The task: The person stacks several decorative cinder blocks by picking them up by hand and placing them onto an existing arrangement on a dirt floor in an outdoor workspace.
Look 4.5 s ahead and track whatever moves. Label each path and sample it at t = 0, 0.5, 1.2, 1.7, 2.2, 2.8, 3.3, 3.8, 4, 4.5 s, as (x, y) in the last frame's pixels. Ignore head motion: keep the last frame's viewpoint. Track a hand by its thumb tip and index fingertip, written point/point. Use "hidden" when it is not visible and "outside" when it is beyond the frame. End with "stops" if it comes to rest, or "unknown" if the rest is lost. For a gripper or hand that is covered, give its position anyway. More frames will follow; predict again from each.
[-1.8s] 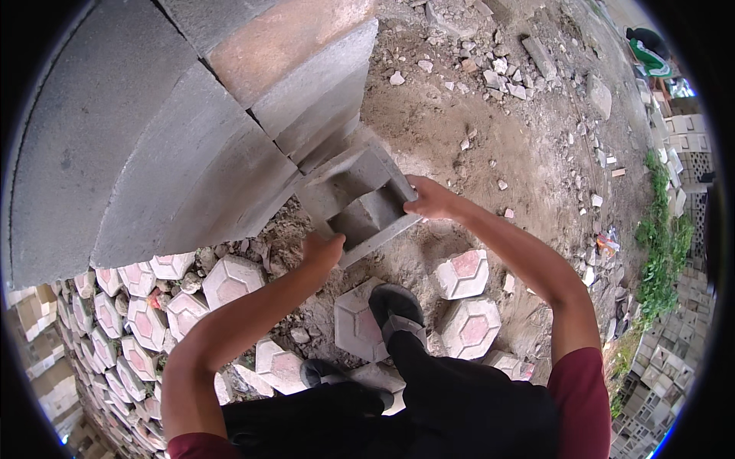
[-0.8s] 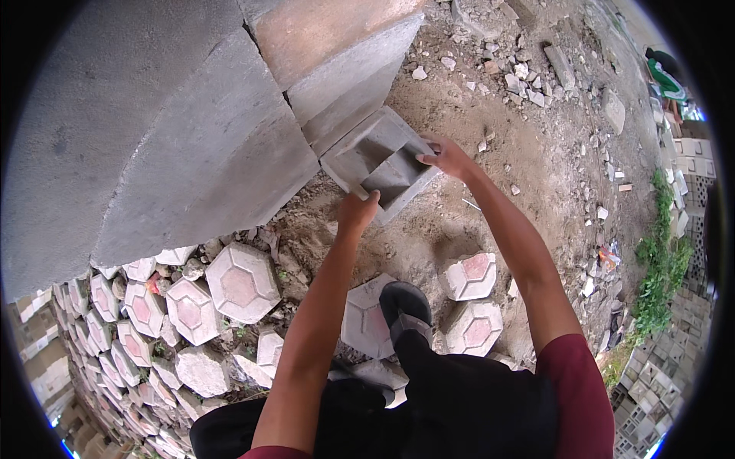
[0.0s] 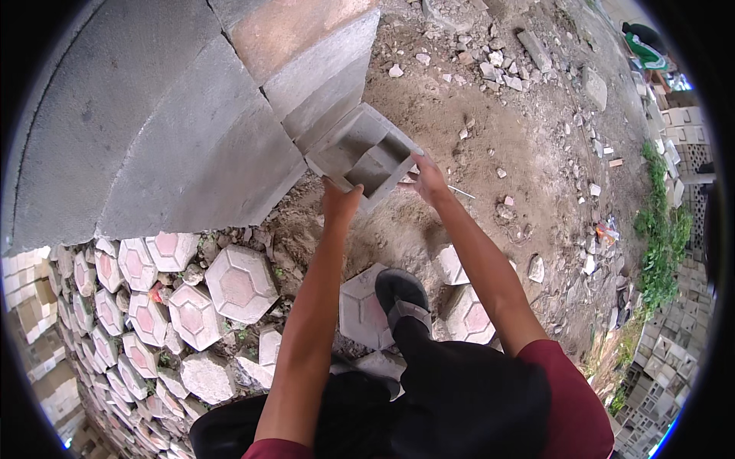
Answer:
gray decorative cinder block: (364, 155) (370, 155) (371, 157) (367, 161) (372, 172) (391, 161) (393, 149) (426, 130) (426, 130) (411, 125)
left hand: (357, 187)/(324, 178) (384, 210)/(368, 178) (377, 215)/(353, 185) (390, 187)/(365, 180) (407, 184)/(397, 169) (409, 182)/(398, 152) (395, 183)/(376, 165) (423, 163)/(414, 140) (428, 165)/(420, 133) (422, 169)/(416, 138)
right hand: (414, 151)/(410, 151) (439, 160)/(420, 163) (425, 166)/(425, 162) (472, 132)/(475, 124) (485, 106)/(491, 90) (453, 122)/(454, 112) (429, 132)/(426, 131) (471, 135)/(467, 134) (460, 159)/(457, 158) (469, 138)/(462, 134)

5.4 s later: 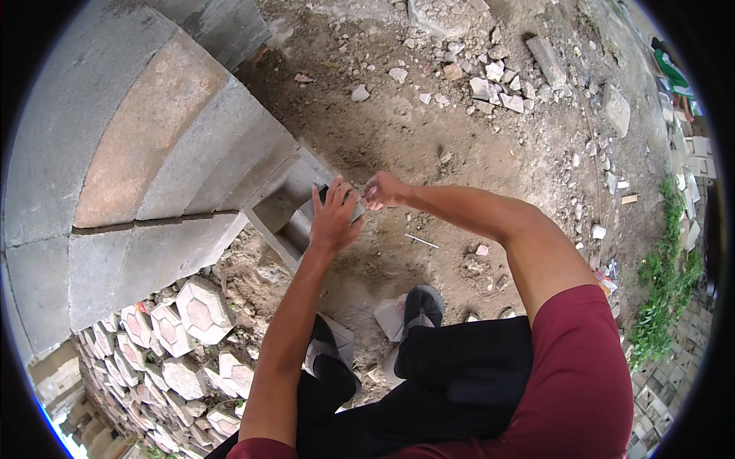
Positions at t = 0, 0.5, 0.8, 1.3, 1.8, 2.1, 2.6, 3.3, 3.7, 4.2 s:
left hand: (361, 217)/(358, 195) (358, 218)/(357, 197) (354, 218)/(346, 189) (349, 226)/(338, 214) (350, 226)/(338, 214) (353, 220)/(341, 206) (349, 228)/(341, 217) (348, 227)/(340, 213) stops
right hand: (364, 200)/(363, 199) (367, 204)/(364, 204) (369, 208)/(362, 204) (372, 206)/(363, 204) (375, 206)/(367, 198) (373, 214)/(367, 199) (365, 214)/(357, 198) (362, 222)/(363, 202) (363, 222)/(369, 209) (370, 209)/(371, 198)

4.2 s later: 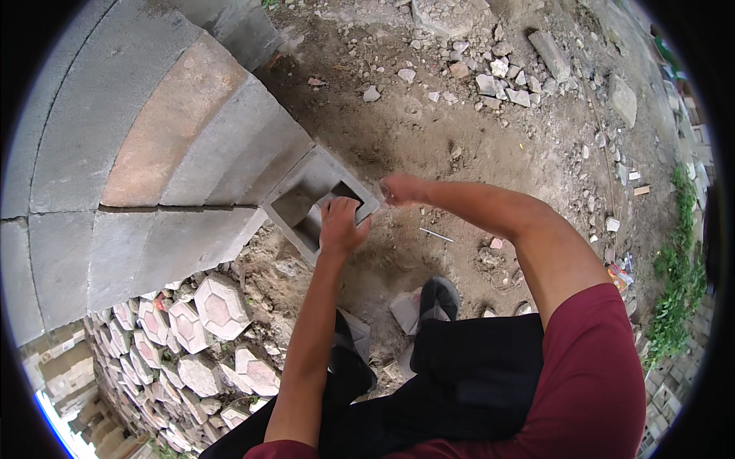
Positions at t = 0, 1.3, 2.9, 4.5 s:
left hand: (368, 218)/(358, 204) (308, 220)/(273, 211) (366, 187)/(356, 173) unknown
right hand: (386, 205)/(387, 194) (357, 195)/(363, 187) (405, 181)/(404, 182) unknown

